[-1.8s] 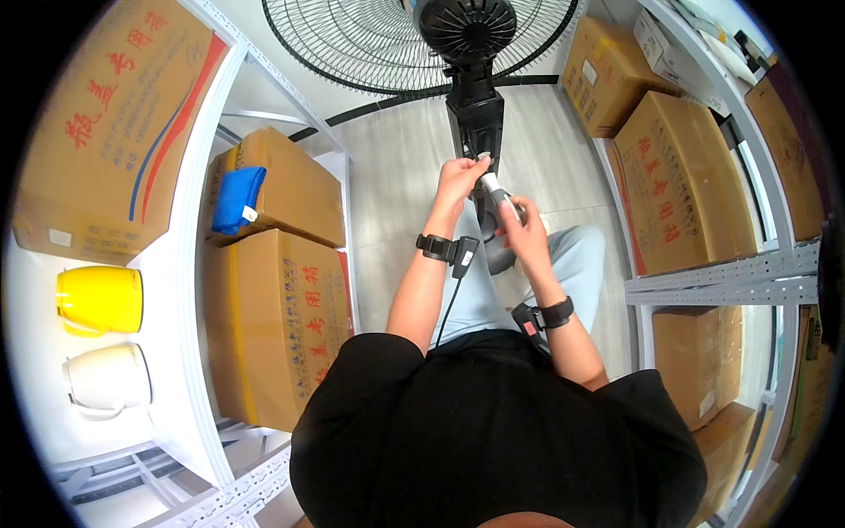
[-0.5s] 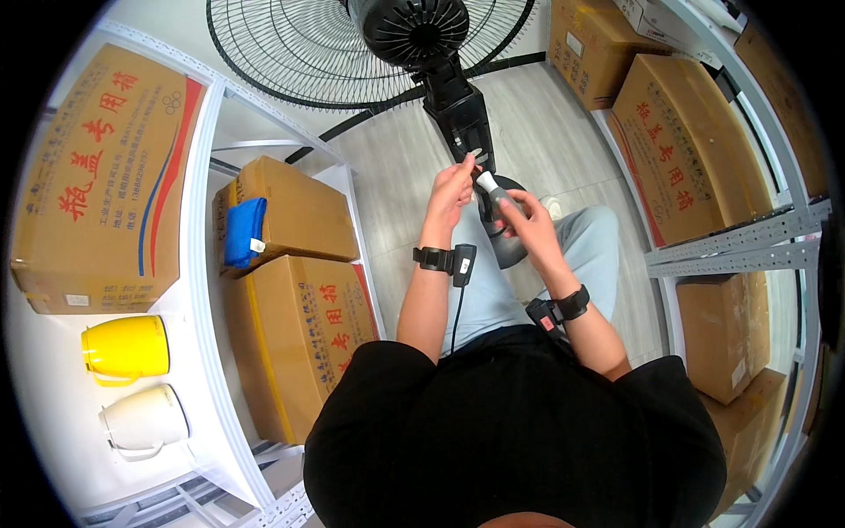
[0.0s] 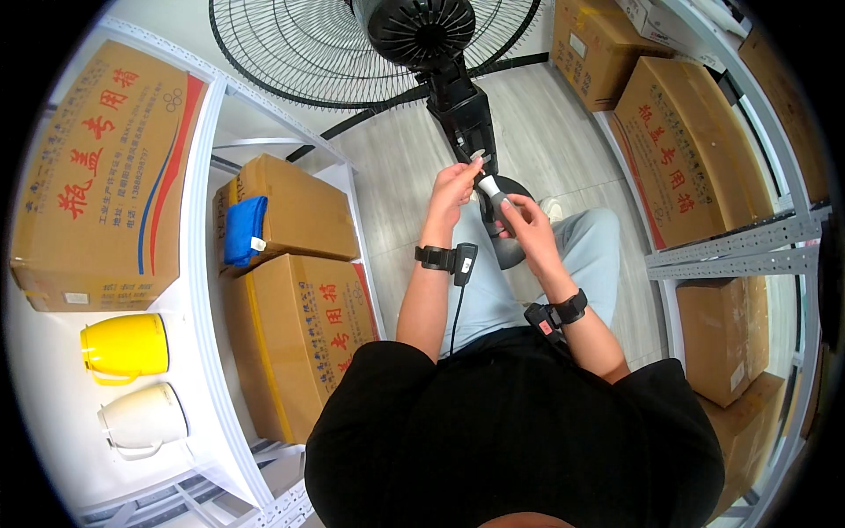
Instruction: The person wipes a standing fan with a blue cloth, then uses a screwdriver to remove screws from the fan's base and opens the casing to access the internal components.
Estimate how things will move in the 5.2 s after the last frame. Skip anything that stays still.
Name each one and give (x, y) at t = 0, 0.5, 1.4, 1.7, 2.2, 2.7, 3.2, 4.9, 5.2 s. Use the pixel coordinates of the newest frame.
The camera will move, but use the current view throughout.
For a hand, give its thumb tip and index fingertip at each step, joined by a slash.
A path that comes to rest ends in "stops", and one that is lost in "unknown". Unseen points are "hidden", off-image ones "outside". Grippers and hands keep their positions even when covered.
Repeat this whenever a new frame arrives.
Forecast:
gray and white screwdriver: (496, 195) (494, 196) (492, 197) (495, 198) (518, 211) (528, 183) (524, 170) stops
left hand: (474, 161)/(481, 172) (471, 160)/(480, 170) (468, 160)/(478, 168) (468, 165)/(480, 166) (459, 150)/(475, 157) (482, 143)/(493, 147) (494, 135)/(500, 141) (502, 135)/(504, 150) (503, 134)/(508, 149)
right hand: (506, 202)/(501, 199) (508, 203)/(499, 201) (505, 204)/(494, 197) (506, 205)/(495, 196) (528, 221)/(521, 208) (534, 192)/(530, 181) (524, 183)/(530, 164) (540, 177)/(528, 176) (531, 186)/(541, 167)

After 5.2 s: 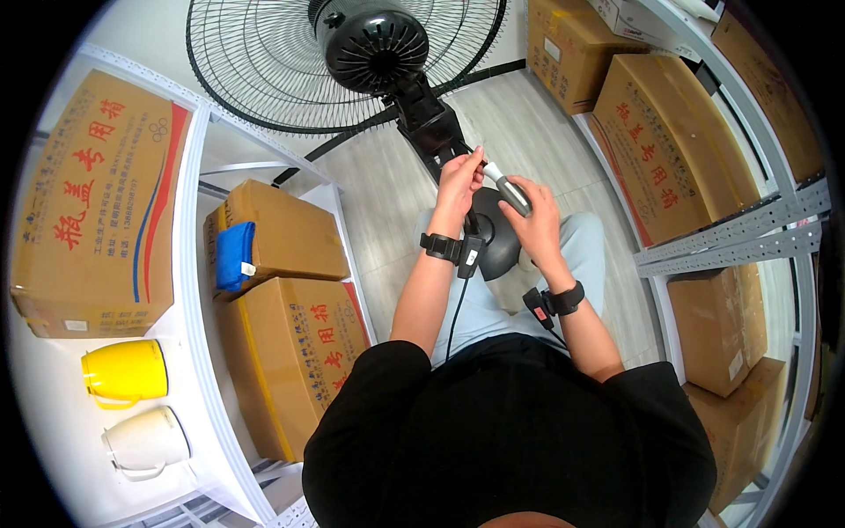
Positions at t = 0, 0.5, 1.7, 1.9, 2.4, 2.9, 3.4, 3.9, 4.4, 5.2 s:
gray and white screwdriver: (503, 182) (503, 183) (504, 184) (503, 184) (504, 184) (503, 187) (504, 184) (503, 185) (516, 202) (480, 165)
small metal screws: hidden hidden hidden (469, 176) (470, 176) (469, 176) (468, 176) (468, 176) (464, 173) (404, 169)
left hand: (478, 148)/(484, 161) (475, 149)/(479, 163) (474, 151)/(482, 161) (473, 151)/(483, 160) (473, 150)/(484, 158) (474, 150)/(484, 159) (476, 152)/(483, 160) (476, 155)/(484, 159) (460, 149)/(476, 156) (398, 152)/(407, 145)
right hand: (506, 197)/(515, 177) (518, 191)/(519, 182) (509, 196)/(519, 184) (515, 194)/(516, 188) (515, 192)/(511, 189) (514, 195)/(512, 188) (511, 197)/(513, 185) (512, 196)/(510, 185) (524, 220)/(526, 203) (493, 185)/(498, 162)

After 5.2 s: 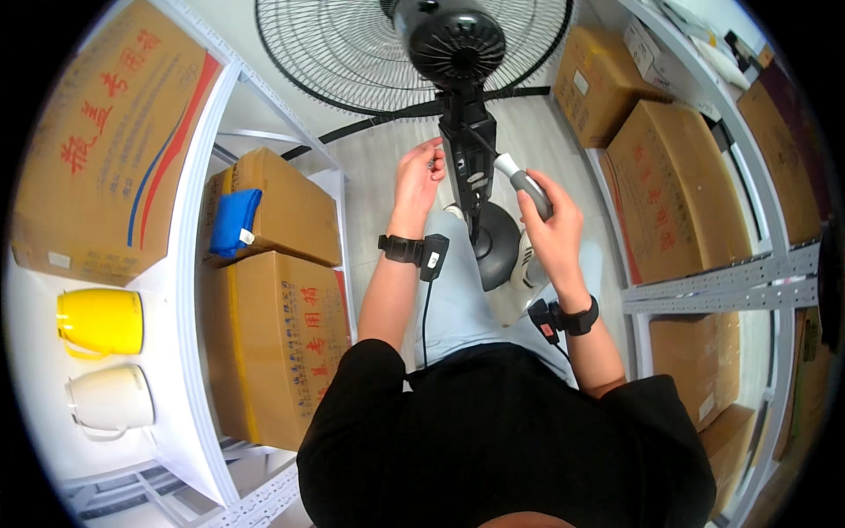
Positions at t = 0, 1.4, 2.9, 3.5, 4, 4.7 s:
left hand: (431, 147)/(440, 143) (469, 128)/(480, 137) (484, 130)/(484, 152) (482, 130)/(485, 151) (481, 132)/(491, 149) (490, 138)/(486, 156)
right hand: (524, 195)/(531, 175) (508, 194)/(516, 171) (507, 209)/(524, 184) (509, 211)/(525, 182) (512, 205)/(527, 181) (513, 212)/(514, 188)

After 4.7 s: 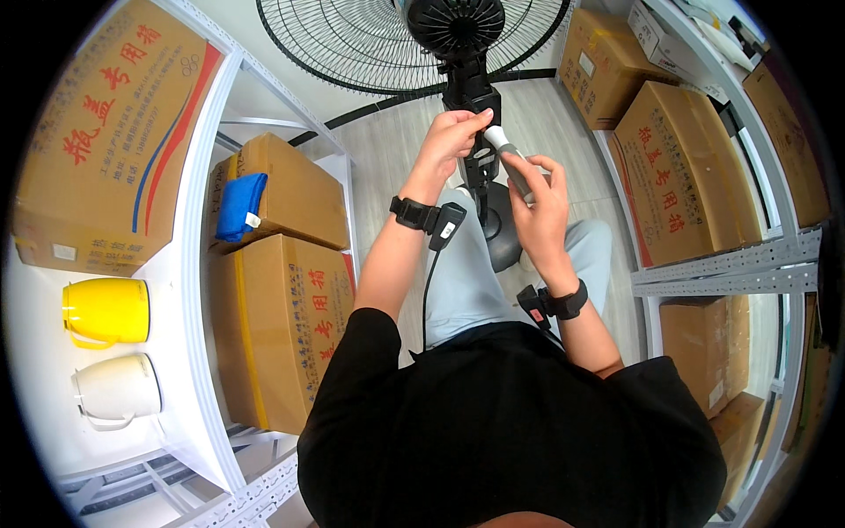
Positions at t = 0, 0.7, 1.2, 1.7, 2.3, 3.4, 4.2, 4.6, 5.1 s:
gray and white screwdriver: (506, 149) (510, 147) (511, 152) (517, 149) (517, 152) (544, 148) (528, 141) (524, 148) (530, 141)
left hand: (488, 111)/(484, 128) (480, 110)/(493, 121) (481, 106)/(495, 121) (483, 108)/(497, 121) (482, 110)/(495, 120) (489, 116)/(498, 113) (493, 98)/(503, 107) stops
right hand: (513, 182)/(512, 156) (514, 174)/(530, 153) (513, 177)/(523, 159) (515, 173)/(535, 149) (523, 171)/(536, 150) (550, 169)/(558, 151) (546, 147)/(534, 144) (524, 167)/(534, 144) (542, 149)/(536, 138)

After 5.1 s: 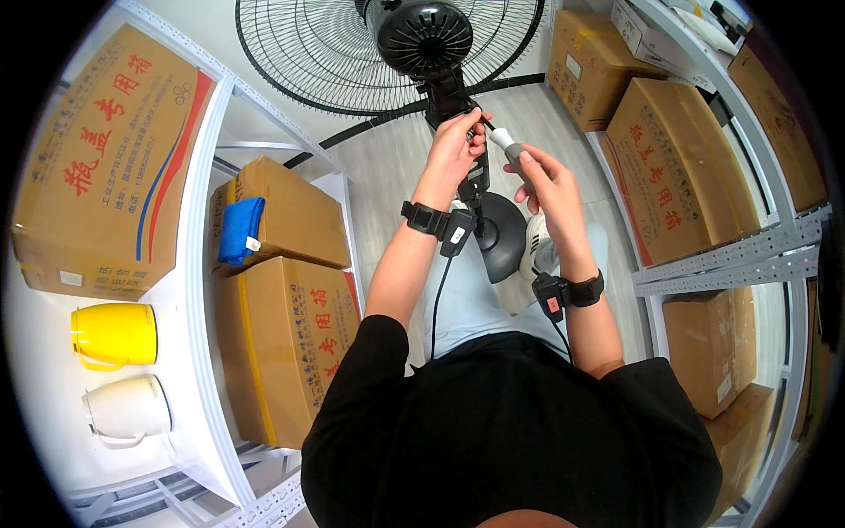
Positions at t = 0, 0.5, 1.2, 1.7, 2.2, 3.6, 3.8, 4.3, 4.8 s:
right hand: (522, 156)/(518, 146) (514, 160)/(520, 143) (518, 168)/(535, 160) (517, 171)/(537, 160) (514, 174)/(537, 155) (518, 180)/(535, 158) (522, 184)/(534, 165) (518, 184)/(536, 165) (520, 176)/(540, 157)

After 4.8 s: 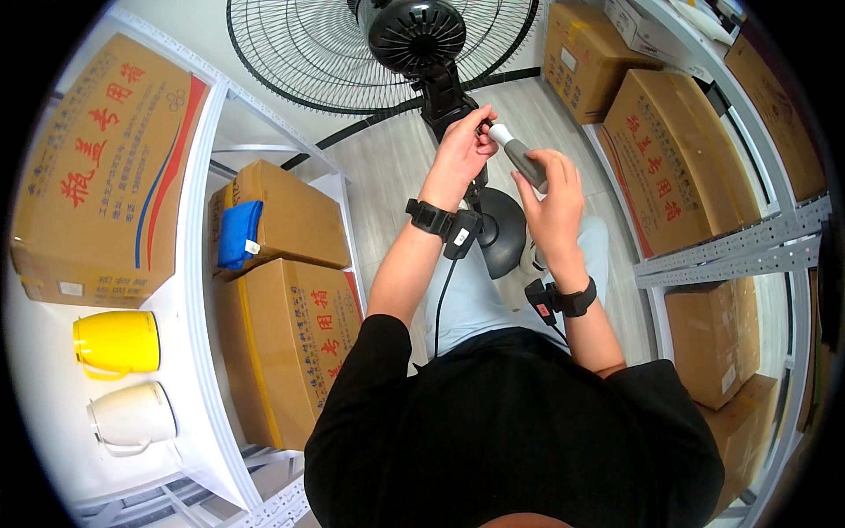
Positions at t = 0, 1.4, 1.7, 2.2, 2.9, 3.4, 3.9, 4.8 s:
gray and white screwdriver: (512, 145) (513, 143) (511, 142) (516, 142) (515, 148) (517, 149) (529, 162) (538, 175)
small metal screws: hidden hidden hidden hidden hidden hidden (467, 137) (468, 164)
left hand: (483, 106)/(490, 117) (486, 107)/(495, 120) (484, 107)/(494, 120) (484, 109)/(495, 122) (477, 109)/(491, 119) (475, 113)/(490, 121) (460, 112)/(482, 113) (467, 144)/(480, 148)
right hand: (518, 170)/(537, 150) (518, 166)/(536, 148) (525, 173)/(532, 152) (522, 166)/(532, 148) (523, 170)/(533, 150) (522, 167)/(534, 149) (537, 184)/(546, 166) (557, 196)/(556, 177)

